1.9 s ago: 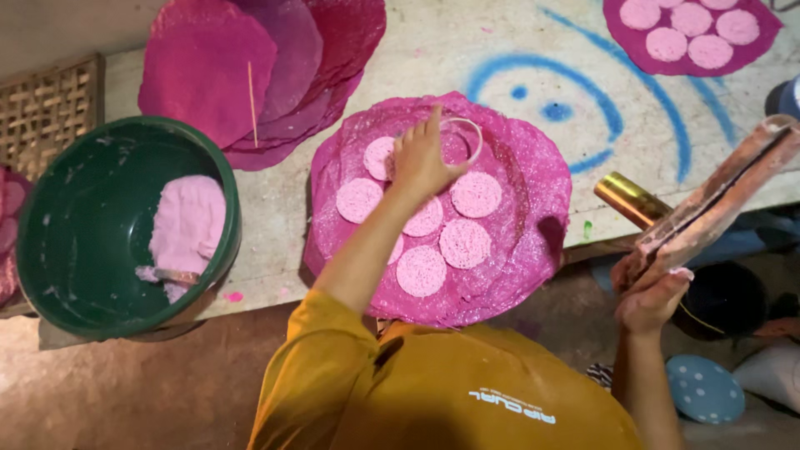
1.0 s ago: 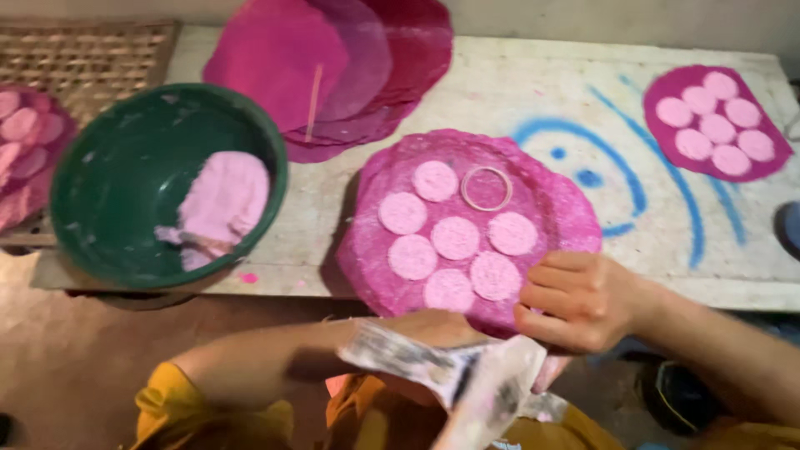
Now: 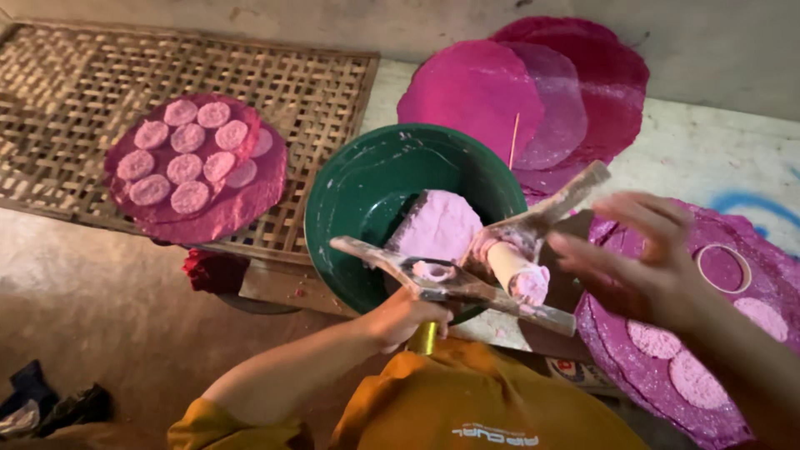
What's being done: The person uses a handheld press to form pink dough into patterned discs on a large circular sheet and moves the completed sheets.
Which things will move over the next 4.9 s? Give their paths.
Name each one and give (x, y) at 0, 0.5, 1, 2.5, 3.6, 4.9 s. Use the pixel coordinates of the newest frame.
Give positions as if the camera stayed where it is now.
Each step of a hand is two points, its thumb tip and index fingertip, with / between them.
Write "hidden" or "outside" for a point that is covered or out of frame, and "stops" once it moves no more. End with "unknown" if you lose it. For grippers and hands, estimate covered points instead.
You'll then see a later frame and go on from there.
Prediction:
wooden dough press with brass barrel: (462, 275) (448, 266) (434, 252) (368, 229) (408, 252) (412, 226)
wooden dough spatula: (461, 278) (461, 278) (461, 278) (421, 248) (507, 260) (523, 214)
left hand: (447, 317)/(474, 289) (436, 309)/(452, 284) (425, 281)/(435, 255) (364, 224)/(344, 199) (422, 267)/(420, 241) (425, 242)/(408, 208)
right hand: (555, 265)/(556, 245) (571, 275)/(530, 283) (571, 269)/(528, 268) (438, 258)/(434, 245) (478, 286)/(456, 272) (467, 247)/(456, 241)

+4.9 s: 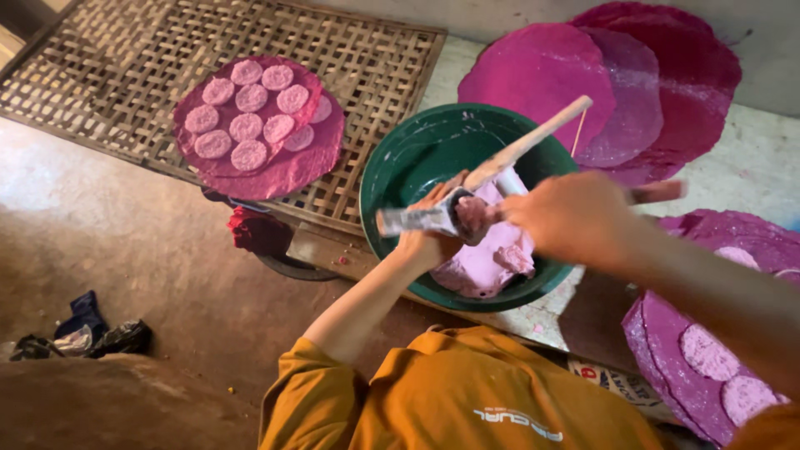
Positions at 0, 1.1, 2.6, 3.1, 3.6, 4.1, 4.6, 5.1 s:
wooden dough press with brass barrel: (465, 202) (450, 199) (419, 136) (603, 287) (770, 364) outside outside outside
wooden dough spatula: (581, 204) (606, 211) (502, 272) (430, 238) stops
round magenta sheet with eight dough discs: (738, 325) (738, 325) (738, 325) (738, 325) (738, 325) (686, 316) (751, 347) (733, 356)
stack of large glossy magenta sheets: (722, 325) (722, 325) (722, 325) (722, 325) (722, 325) (713, 325) (760, 339) (752, 337)
left hand: (477, 220)/(464, 183) (457, 219)/(451, 171) (433, 176)/(427, 157) (604, 332)/(621, 297) (727, 391)/(742, 374) (672, 227)/(666, 228) (675, 322)/(629, 277) (781, 183)/outside
right hand: (523, 228)/(512, 222) (559, 228)/(537, 209) (516, 256)/(506, 222) outside outside outside outside outside

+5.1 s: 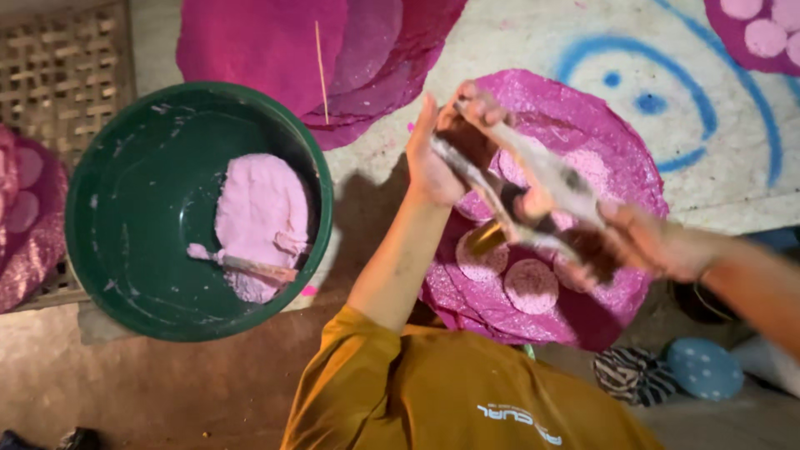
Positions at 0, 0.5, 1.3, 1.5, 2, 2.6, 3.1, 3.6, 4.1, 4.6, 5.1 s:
wooden dough press with brass barrel: (531, 200) (483, 164) (490, 161) (507, 154) (492, 148) (649, 181) (682, 202) (669, 207) (497, 75) (341, 74) (341, 74)
white ring mold: (536, 174) (536, 174) (536, 174) (536, 174) (536, 174) (536, 174) (497, 196) (490, 194) (469, 201) (469, 201) (488, 192)
left hand: (413, 99)/(470, 101) (371, 89)/(394, 99) (400, 81)/(418, 96) (419, 80)/(437, 93) (408, 55)/(442, 67) (457, 211)/(457, 186) (464, 200)/(467, 195) (456, 209)/(476, 193) (414, 208)/(432, 181) (419, 235)/(418, 201) (495, 215)/(483, 151)
right hand: (603, 199)/(558, 248) (523, 169)/(536, 224) (533, 174)/(538, 219) (545, 169)/(559, 213) (534, 171)/(527, 202) (702, 250)/(621, 207) (726, 281)/(647, 234) (700, 288)/(632, 233) (513, 131)/(510, 152) (371, 126)/(368, 99) (702, 227)/(708, 220)

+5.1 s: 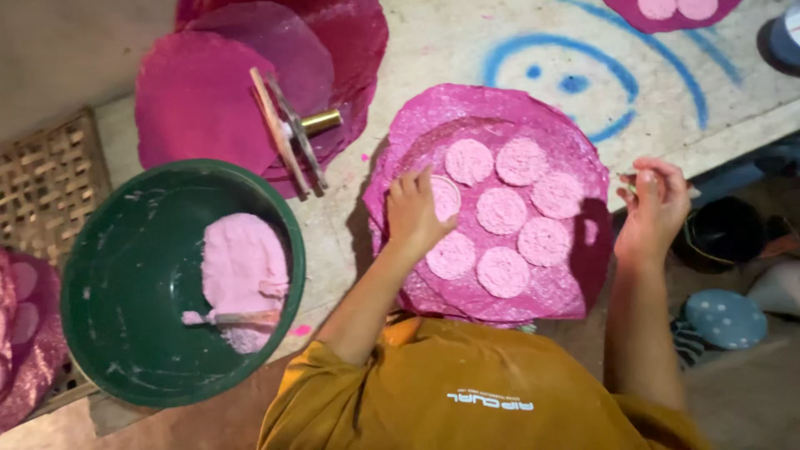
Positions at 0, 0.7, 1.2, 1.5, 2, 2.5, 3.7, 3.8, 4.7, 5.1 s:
wooden dough press with brass barrel: (291, 130) (291, 130) (291, 130) (291, 130) (291, 130) (291, 130) (291, 130) (291, 130) (294, 124) (453, 98)
white ring mold: (436, 199) (361, 270) (347, 279) (347, 279) (347, 279) (347, 279) (347, 279) (347, 279) (392, 342) (430, 244)
round magenta sheet with eight dough discs: (500, 211) (500, 211) (521, 199) (518, 202) (607, 155) (755, 52) (651, 70) stops
left hand: (456, 218)/(426, 163) (386, 283)/(334, 249) (426, 220)/(412, 201) (423, 213)/(416, 204) (489, 148)/(477, 154) (650, 20)/(632, 21) (421, 278)/(390, 275) (391, 290)/(365, 282) (415, 361)/(411, 352) (438, 270)/(437, 259)
right hand: (642, 174)/(645, 166) (604, 187)/(611, 171) (618, 181)/(635, 150) (619, 169)/(631, 139) (759, 85)/(759, 62) outside (493, 242)/(465, 206) (486, 240)/(462, 201) (294, 156)/(300, 129) (515, 92)/(473, 124)

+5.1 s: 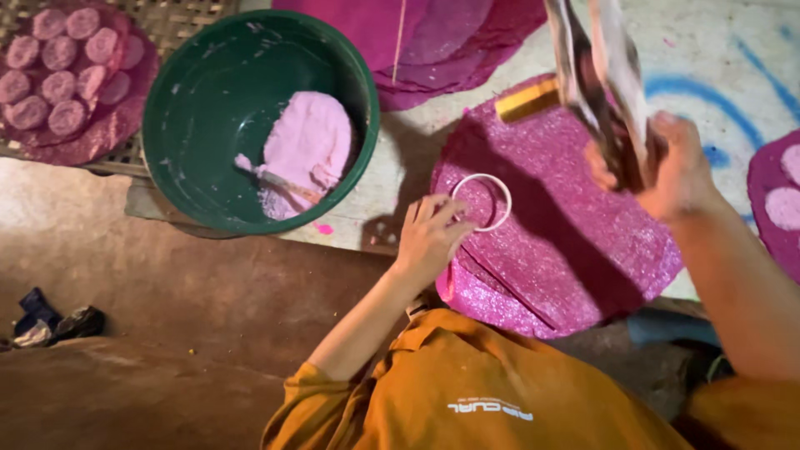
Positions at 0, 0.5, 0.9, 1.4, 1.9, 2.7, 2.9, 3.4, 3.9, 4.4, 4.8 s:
wooden dough press with brass barrel: (594, 87) (521, 170) (494, 171) (501, 163) (552, 137) (477, 312) (489, 291) (514, 271) (501, 259) (371, 193) (258, 181)
white ring mold: (481, 202) (475, 215) (475, 215) (475, 215) (475, 215) (475, 215) (475, 215) (475, 215) (475, 215) (464, 200) (472, 171)
small piece of pink extruded dough: hidden hidden hidden (473, 220) (473, 220) (473, 220) (473, 220) (473, 220) (473, 220) (473, 220) (412, 202)
left hand: (466, 237)/(472, 228) (429, 91)/(446, 113) (407, 106)/(416, 128) (420, 97)/(429, 121) (529, 179)/(523, 142) (448, 306)/(453, 308) (416, 313)/(445, 309) (486, 320)/(504, 308) (489, 297)/(490, 291) (382, 237)/(388, 221) (268, 220)/(270, 192)
right hand: (659, 114)/(594, 123) (566, 163)/(570, 218) (536, 171)/(557, 217) (542, 174)/(536, 178) (608, 169)/(603, 168) (664, 415)/(648, 388) (643, 283)/(651, 264) (667, 354)/(671, 375) (616, 304)/(631, 315) (457, 231)/(464, 151) (435, 241)/(448, 196)

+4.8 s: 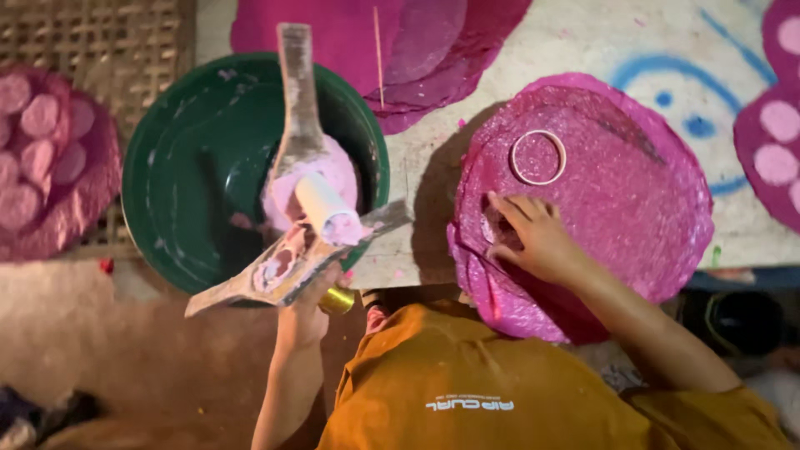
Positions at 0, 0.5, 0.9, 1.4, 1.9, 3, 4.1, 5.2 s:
wooden dough press with brass barrel: (306, 231) (238, 199) (227, 215) (172, 252) (179, 252) (266, 222) (219, 232) (214, 205)
wooden dough spatula: (419, 275) (419, 275) (419, 275) (321, 221) (335, 213) (377, 157) (363, 213) (320, 222)
small piece of pink extruded dough: (498, 225) (476, 208) outside hidden hidden hidden hidden hidden
left hand: (332, 272)/(324, 241) (262, 223)/(247, 208) (245, 224)/(201, 176) (200, 256)/(136, 227) (207, 252)/(142, 227) (288, 247)/(245, 199) (266, 257)/(176, 194) (253, 223)/(179, 178)
right hand: (493, 251)/(496, 202) (509, 212)/(514, 194) (284, 251)/(224, 230) (346, 232)/(343, 215) (349, 223)/(328, 215) (357, 199)/(345, 186) (399, 235)/(348, 208) (295, 239)/(288, 226)

